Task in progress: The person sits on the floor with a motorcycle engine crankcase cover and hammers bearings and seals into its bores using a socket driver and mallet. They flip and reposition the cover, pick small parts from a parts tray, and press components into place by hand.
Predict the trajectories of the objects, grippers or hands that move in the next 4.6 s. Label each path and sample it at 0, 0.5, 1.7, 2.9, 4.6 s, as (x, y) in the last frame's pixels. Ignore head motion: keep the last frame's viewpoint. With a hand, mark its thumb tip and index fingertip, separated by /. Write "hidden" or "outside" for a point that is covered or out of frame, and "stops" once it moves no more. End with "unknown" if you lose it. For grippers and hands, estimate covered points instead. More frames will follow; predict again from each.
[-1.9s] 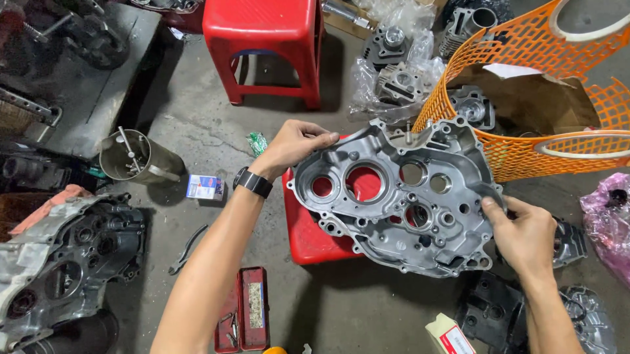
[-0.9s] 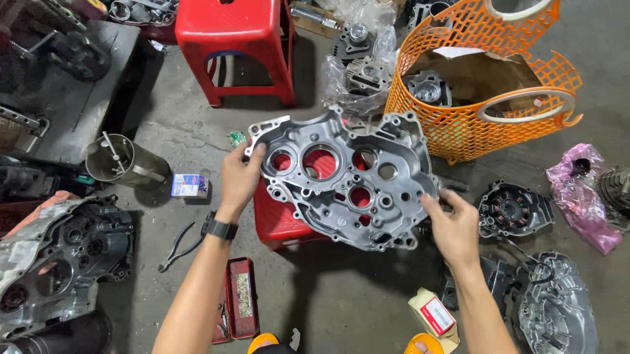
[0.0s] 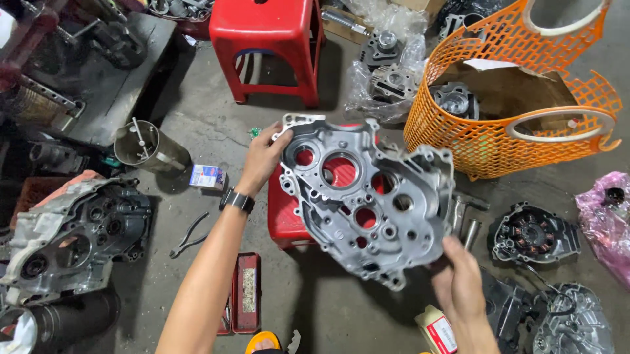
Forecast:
silver crankcase half: (366, 200) (341, 208) (323, 201) (278, 211) (331, 211)
left hand: (288, 134)/(282, 127) (235, 163)/(237, 150) (234, 184)/(246, 172) (169, 183)/(196, 175) outside
right hand: (445, 241)/(430, 228) (349, 317)/(351, 291) (405, 221)/(400, 202) (433, 282)/(434, 277) outside/(418, 353)

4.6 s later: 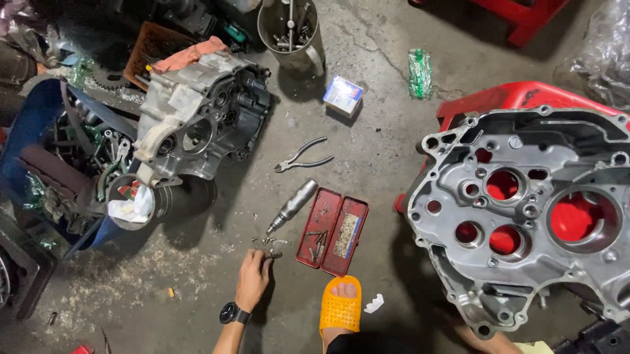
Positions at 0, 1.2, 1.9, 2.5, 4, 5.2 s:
curved metal retainer plate: (274, 255) hidden hidden hidden hidden (598, 163)
curved metal retainer plate: (281, 242) (281, 242) (278, 238) (272, 254) (227, 232) (426, 175)
left hand: (268, 259)/(265, 255) (272, 238)/(263, 232) (264, 236)/(259, 232) (258, 245)/(265, 242) (216, 242)/(246, 249) (534, 185)/(540, 174)
right hand: (461, 353)/(456, 332) (348, 286)/(352, 279) (284, 244)/(283, 237) (272, 248)/(275, 242) (239, 253)/(240, 240) outside

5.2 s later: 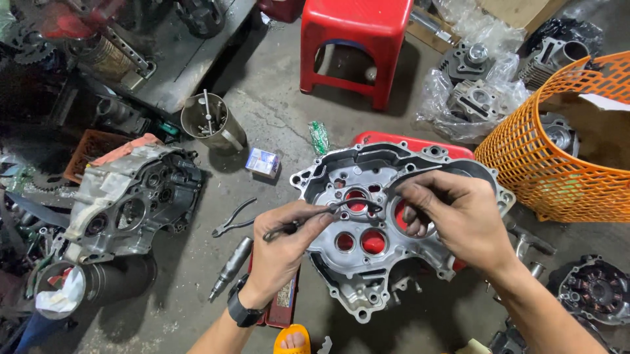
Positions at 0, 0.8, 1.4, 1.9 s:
curved metal retainer plate: (354, 202) (371, 198) (366, 196) (364, 196)
curved metal retainer plate: (281, 230) (296, 220) (306, 214) (298, 227)
left hand: (327, 221)/(332, 214) (333, 253)/(339, 241) (330, 190)/(331, 181) (322, 202)/(323, 194)
right hand: (408, 192)/(398, 192) (381, 229)/(371, 199) (378, 196)/(380, 188) (370, 193)/(372, 187)

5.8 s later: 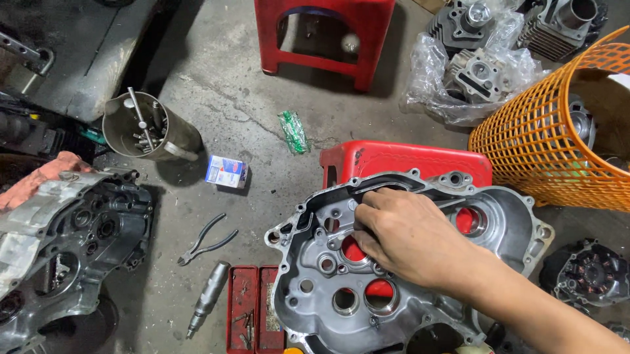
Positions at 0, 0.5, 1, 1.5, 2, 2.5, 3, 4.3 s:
curved metal retainer plate: hidden hidden hidden (281, 334) (290, 317) (247, 332) (246, 326) (243, 328)
handful of small screws: hidden hidden hidden (306, 294) (303, 281) (265, 303) (262, 298) (260, 300)
right hand: (356, 238)/(366, 226) (361, 228)/(364, 223) (395, 220)/(396, 206) (350, 316)/(339, 293) (366, 277)/(354, 255) (409, 241)/(373, 226) (405, 243)/(380, 230) (396, 247)/(367, 234)

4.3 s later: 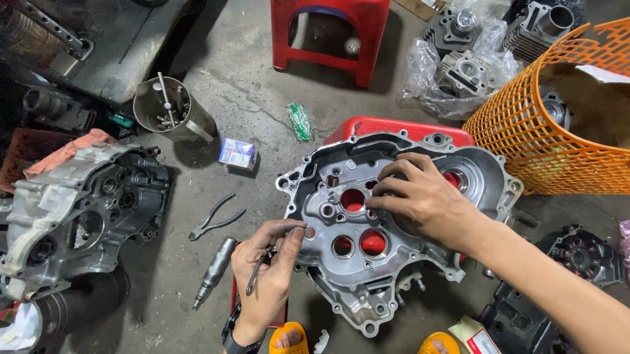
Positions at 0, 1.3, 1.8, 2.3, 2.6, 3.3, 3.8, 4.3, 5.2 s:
curved metal retainer plate: (254, 274) (247, 279) (265, 263) (274, 260) (286, 257) (288, 259) (241, 264) stops
handful of small screws: (270, 252) (266, 256) (278, 242) (291, 233) (306, 231) (306, 239) (274, 258) stops
left hand: (299, 233)/(301, 227) (296, 237)/(298, 234) (256, 221)/(291, 222) (253, 212)/(305, 197) (254, 209)/(320, 190) (282, 215)/(324, 197) (261, 227)/(287, 250) stops
right hand: (393, 216)/(368, 201) (398, 219)/(372, 200) (394, 214)/(369, 196) (390, 215)/(367, 197) (386, 209)/(373, 187) (349, 221)/(330, 201) (349, 210)/(333, 197) (353, 207)/(332, 196) (348, 203)/(341, 185)

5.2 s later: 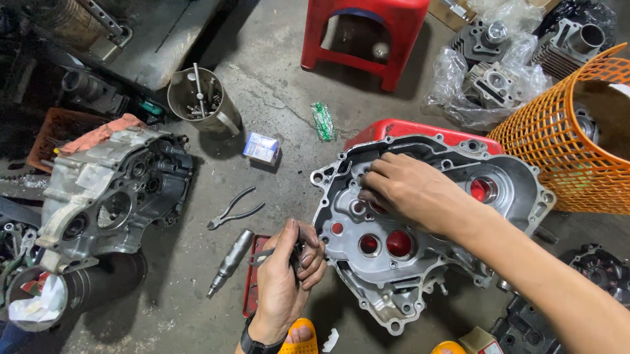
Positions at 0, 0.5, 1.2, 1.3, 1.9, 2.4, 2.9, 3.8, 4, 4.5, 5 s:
curved metal retainer plate: (264, 256) (264, 254) (276, 254) (277, 252) (280, 257) (317, 263) (359, 267) (447, 258) (408, 277) stops
handful of small screws: (298, 253) (296, 251) (299, 248) (298, 248) (300, 250) (337, 246) hidden hidden hidden hidden hidden
left hand: (287, 222)/(311, 244) (284, 221)/(308, 241) (285, 220)/(310, 239) (284, 220)/(308, 239) (283, 222)/(308, 245) (292, 217)/(353, 211) (336, 210)/(384, 213) (343, 305)/(337, 290) (356, 307)/(353, 292) (354, 315)/(375, 283) (357, 313)/(376, 281)
right hand: (373, 201)/(367, 182) (365, 198)/(380, 189) (365, 201)/(372, 187) (372, 194)/(377, 178) (423, 208)/(400, 195) (412, 210)/(403, 189) (364, 264)/(357, 235) (462, 260)/(457, 249) (426, 269)/(424, 265) (411, 271)/(413, 256) (413, 266)/(419, 251)

